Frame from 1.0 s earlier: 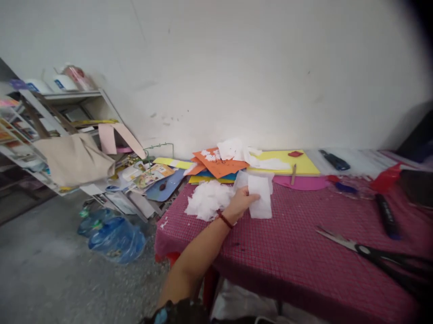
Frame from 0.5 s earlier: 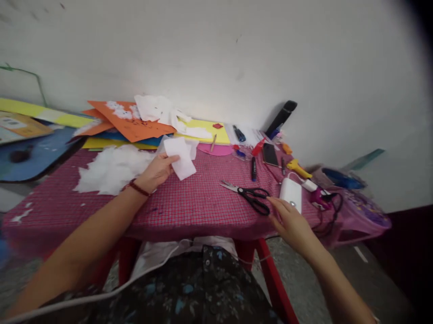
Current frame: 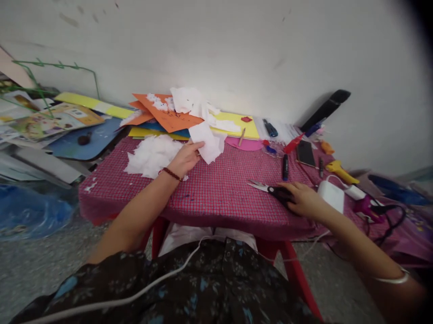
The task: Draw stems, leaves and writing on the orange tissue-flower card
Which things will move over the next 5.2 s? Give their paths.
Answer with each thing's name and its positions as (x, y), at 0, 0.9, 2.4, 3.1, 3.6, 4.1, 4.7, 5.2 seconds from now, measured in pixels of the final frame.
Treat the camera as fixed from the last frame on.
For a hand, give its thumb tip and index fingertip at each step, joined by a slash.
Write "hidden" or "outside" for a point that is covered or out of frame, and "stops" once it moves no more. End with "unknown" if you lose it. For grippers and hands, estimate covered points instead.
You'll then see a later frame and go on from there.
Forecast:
folded white tissue sheet: (206, 142) (183, 113) (190, 133) (189, 132) (190, 132) (197, 138) (198, 143) (199, 143)
black-handled scissors: (273, 190) (226, 151) (213, 146) stops
left hand: (205, 143)/(204, 133) (172, 106)/(176, 99) (182, 128)/(184, 123) (193, 132)/(191, 127) (194, 136)/(192, 129) (202, 143)/(201, 135) stops
right hand: (290, 200)/(278, 184) (227, 166)/(221, 156) (216, 161)/(214, 159) (216, 160)/(214, 161) (220, 163)/(218, 165) (221, 159)/(218, 166) (222, 161)/(223, 169) (220, 159)/(223, 169)

